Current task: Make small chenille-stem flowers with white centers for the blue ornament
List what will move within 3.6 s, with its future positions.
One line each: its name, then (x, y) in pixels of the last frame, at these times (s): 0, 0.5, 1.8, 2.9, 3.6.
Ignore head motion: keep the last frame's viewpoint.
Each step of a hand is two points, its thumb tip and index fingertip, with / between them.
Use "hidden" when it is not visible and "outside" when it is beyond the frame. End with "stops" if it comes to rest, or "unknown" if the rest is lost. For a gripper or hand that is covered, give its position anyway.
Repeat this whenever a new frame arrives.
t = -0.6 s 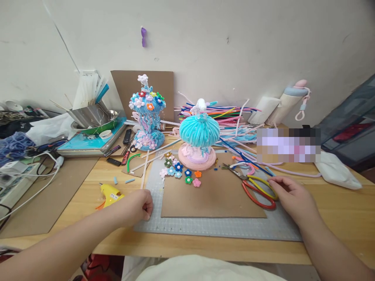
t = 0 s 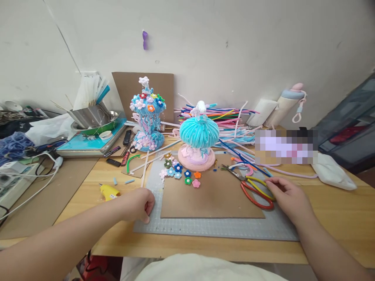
small white chenille ball: hidden hidden (147, 217) (190, 202) (189, 202)
left hand: (145, 221)/(146, 216) (144, 218)/(146, 214) (146, 217)/(149, 219) (192, 199)/(189, 199) (194, 202)/(188, 202)
right hand: (265, 182)/(264, 183) (265, 182)/(264, 182) (214, 187)/(212, 190) (193, 203)/(193, 205) (192, 205)/(193, 206)

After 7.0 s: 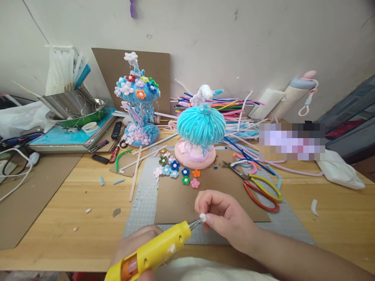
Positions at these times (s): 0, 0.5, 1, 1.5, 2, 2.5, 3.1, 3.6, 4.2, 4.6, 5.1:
yellow hot glue gun: hidden hidden (93, 208) (86, 206) stops
small white chenille ball: (203, 218) (202, 217) (214, 168) (205, 174) (210, 169) (210, 183) (209, 185) (207, 186) (205, 188) stops
pink chenille flower: (195, 183) (195, 183) (195, 183) (195, 183) (197, 184) (199, 184) (201, 187) (202, 189) (203, 190) stops
right hand: (200, 217)/(205, 218) (198, 217)/(204, 217) (212, 170)/(215, 172) (205, 174)/(206, 176) (210, 170)/(211, 172) (209, 183)/(210, 185) (208, 184)/(210, 186) (211, 187)/(211, 190) (211, 191)/(208, 194) (211, 192)/(206, 194) (209, 194)/(202, 196)

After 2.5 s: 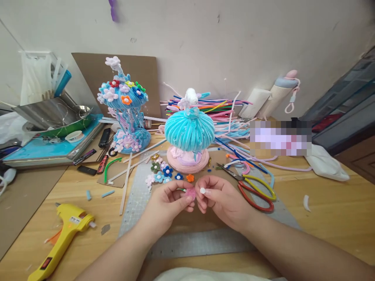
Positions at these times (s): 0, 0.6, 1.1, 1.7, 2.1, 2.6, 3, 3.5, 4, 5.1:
small white chenille ball: (203, 190) (202, 192) (199, 194) (198, 196) (197, 197) (196, 197) (194, 197) (194, 194) hidden hidden
pink chenille flower: (191, 193) (193, 196) (195, 198) (196, 199) (196, 200) (194, 201) (194, 197) (194, 193) (193, 192) (194, 186)
left hand: (198, 197)/(195, 189) (199, 201)/(198, 191) (199, 204)/(194, 195) (201, 206)/(195, 197) (199, 205)/(195, 197) (199, 204)/(195, 199) (196, 203)/(192, 193) (194, 192)/(188, 196) (196, 193)/(190, 197) (181, 187)/(180, 184)
right hand: (201, 191)/(203, 193) (200, 192)/(202, 194) (204, 194)/(204, 198) (204, 199)/(201, 204) (204, 200)/(199, 203) (202, 203)/(195, 205) (201, 190)/(195, 198) (194, 193)/(192, 197) (192, 193)/(193, 198) (194, 185)/(194, 191)

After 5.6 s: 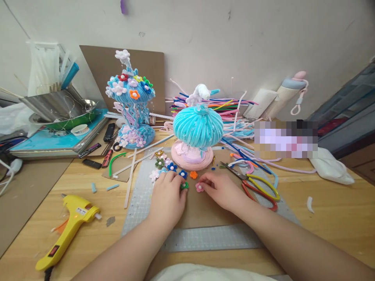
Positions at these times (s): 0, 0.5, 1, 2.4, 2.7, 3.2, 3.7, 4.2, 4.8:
short white chenille stem: (238, 162) (238, 162) (238, 162) hidden hidden (242, 156) (242, 152) (198, 201) (201, 200)
left hand: (185, 189)/(186, 186) (188, 190)/(198, 187) (193, 189)/(196, 188) (175, 184)/(180, 178) (174, 183)/(179, 176) (170, 178)/(172, 171) (170, 179)/(173, 173) (201, 204)/(200, 189) (196, 195)/(194, 194)
right hand: (200, 183)/(198, 186) (223, 160)/(217, 157) unknown

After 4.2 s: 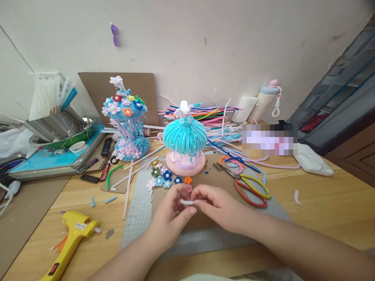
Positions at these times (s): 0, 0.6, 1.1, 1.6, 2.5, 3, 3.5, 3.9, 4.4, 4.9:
short white chenille stem: (187, 202) (192, 202) (193, 198) (192, 195) (195, 195) (195, 193) (196, 199) (193, 194) (192, 206) (190, 205)
left hand: (193, 206)/(191, 192) (188, 198)/(187, 198) (185, 198)/(189, 198) (184, 194)/(182, 199) (184, 196)/(183, 199) (184, 196)/(180, 199) (189, 200)/(186, 204) (186, 198)/(180, 202) (189, 203)/(189, 204) (189, 204)/(188, 205)
right hand: (197, 199)/(194, 203) (194, 201)/(196, 210) (195, 194)/(198, 197) (197, 189)/(201, 194) (204, 195)/(206, 200) (210, 175)/(208, 182) (200, 199)/(192, 192) (221, 163)/(216, 163) (199, 202)/(193, 204) (198, 203)/(194, 203)

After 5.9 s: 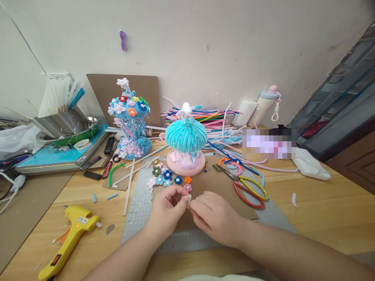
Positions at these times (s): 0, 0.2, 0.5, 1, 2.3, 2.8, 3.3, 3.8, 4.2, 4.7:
short white chenille stem: (189, 199) (193, 201) (192, 197) (195, 199) (190, 196) (193, 199) (197, 207) (196, 203) (193, 200) (193, 203)
left hand: (189, 198)/(189, 200) (190, 204)/(194, 206) (189, 199)/(191, 202) (191, 205)/(195, 206) (193, 196)/(189, 198) (189, 201)/(192, 203) (198, 206)/(196, 209) (195, 204)/(196, 208) (191, 203)/(194, 206) (196, 204)/(193, 204)
right hand: (195, 210)/(194, 217) (196, 202)/(194, 208) (197, 202)/(198, 210) (199, 197)/(195, 201) (196, 203)/(198, 214) (197, 206)/(199, 214) (195, 198)/(201, 206) (196, 195)/(201, 206) (192, 201)/(197, 207) (193, 204)/(198, 210)

